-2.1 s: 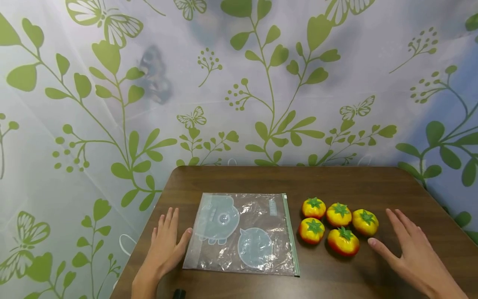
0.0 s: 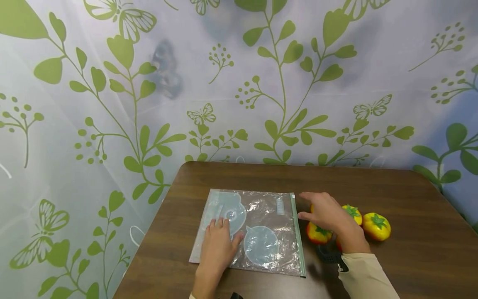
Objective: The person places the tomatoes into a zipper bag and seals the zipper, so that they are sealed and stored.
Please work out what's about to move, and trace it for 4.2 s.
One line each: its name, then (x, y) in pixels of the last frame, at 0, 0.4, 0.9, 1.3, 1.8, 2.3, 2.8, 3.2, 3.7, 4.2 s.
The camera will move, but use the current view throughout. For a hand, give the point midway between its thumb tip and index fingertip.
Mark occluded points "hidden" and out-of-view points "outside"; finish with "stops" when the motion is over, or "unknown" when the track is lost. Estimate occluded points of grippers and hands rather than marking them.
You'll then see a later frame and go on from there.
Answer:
clear printed zipper bag: (249, 231) (249, 230) (244, 230) (244, 230) (242, 229) (242, 227) (242, 224) (238, 221) stops
left hand: (238, 229) (239, 236) (232, 232) (231, 232) (232, 231) (231, 233) (231, 232) (231, 222) (262, 227) (289, 238)
right hand: (302, 207) (300, 210) (297, 216) (295, 220) (287, 212) stops

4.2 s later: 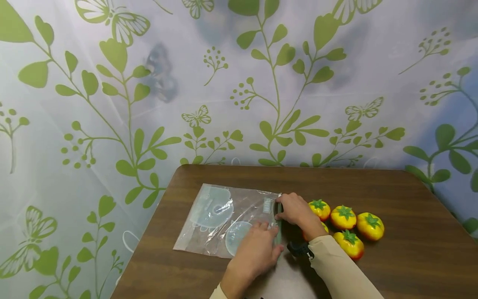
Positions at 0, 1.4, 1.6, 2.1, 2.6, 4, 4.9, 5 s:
left hand: (284, 239) (274, 242) (274, 241) (269, 233) stops
right hand: (279, 212) (278, 211) (278, 211) (276, 208) (289, 210) (384, 226) stops

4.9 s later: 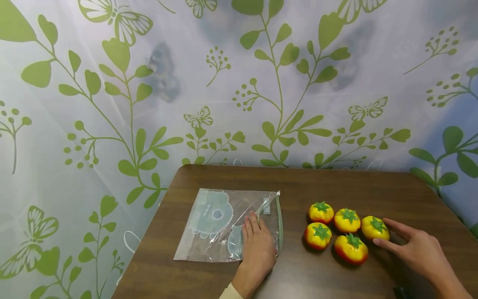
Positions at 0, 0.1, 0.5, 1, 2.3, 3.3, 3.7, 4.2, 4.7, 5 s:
yellow-red tomato: (375, 229) (375, 229) (375, 229) (382, 228) (343, 220) (300, 222) (285, 225) (274, 229) (268, 229) (267, 229)
right hand: (386, 229) (386, 229) (386, 228) (392, 228) (352, 221) (305, 221) (290, 225) (277, 229) stops

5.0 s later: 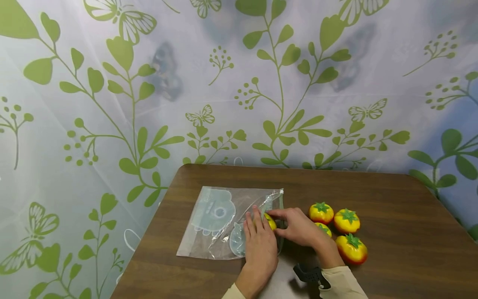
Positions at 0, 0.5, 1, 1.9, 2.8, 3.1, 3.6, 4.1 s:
yellow-red tomato: (265, 224) (255, 225) (246, 225) stops
right hand: (272, 222) (266, 226) (264, 228) (287, 225) (354, 232) (371, 239) (370, 249) (367, 251)

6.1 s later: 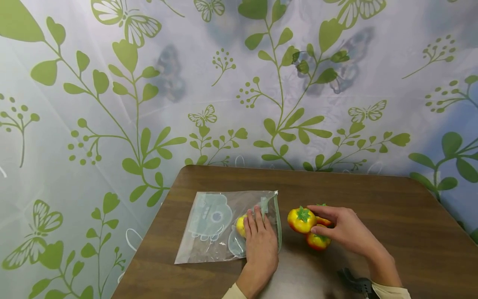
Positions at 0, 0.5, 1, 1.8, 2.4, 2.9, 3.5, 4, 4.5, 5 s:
yellow-red tomato: (246, 225) (246, 225) (246, 225) (231, 222) (226, 222) stops
yellow-red tomato: (302, 220) (284, 219) (272, 224) (254, 225) (242, 226) stops
right hand: (313, 220) (293, 219) (279, 223) (265, 223) (265, 223) (289, 219) (336, 215) (366, 221) (362, 220) (358, 221)

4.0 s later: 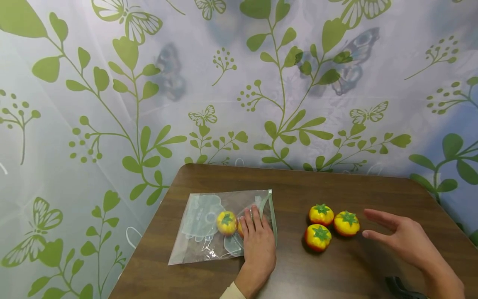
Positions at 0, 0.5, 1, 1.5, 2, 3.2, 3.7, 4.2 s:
yellow-red tomato: (347, 223) (347, 223) (347, 223) (346, 223) (352, 226) (305, 209) (283, 208) (273, 210)
right hand: (368, 223) (363, 221) (359, 222) (356, 221) (362, 225) (314, 207) (291, 207) (278, 210)

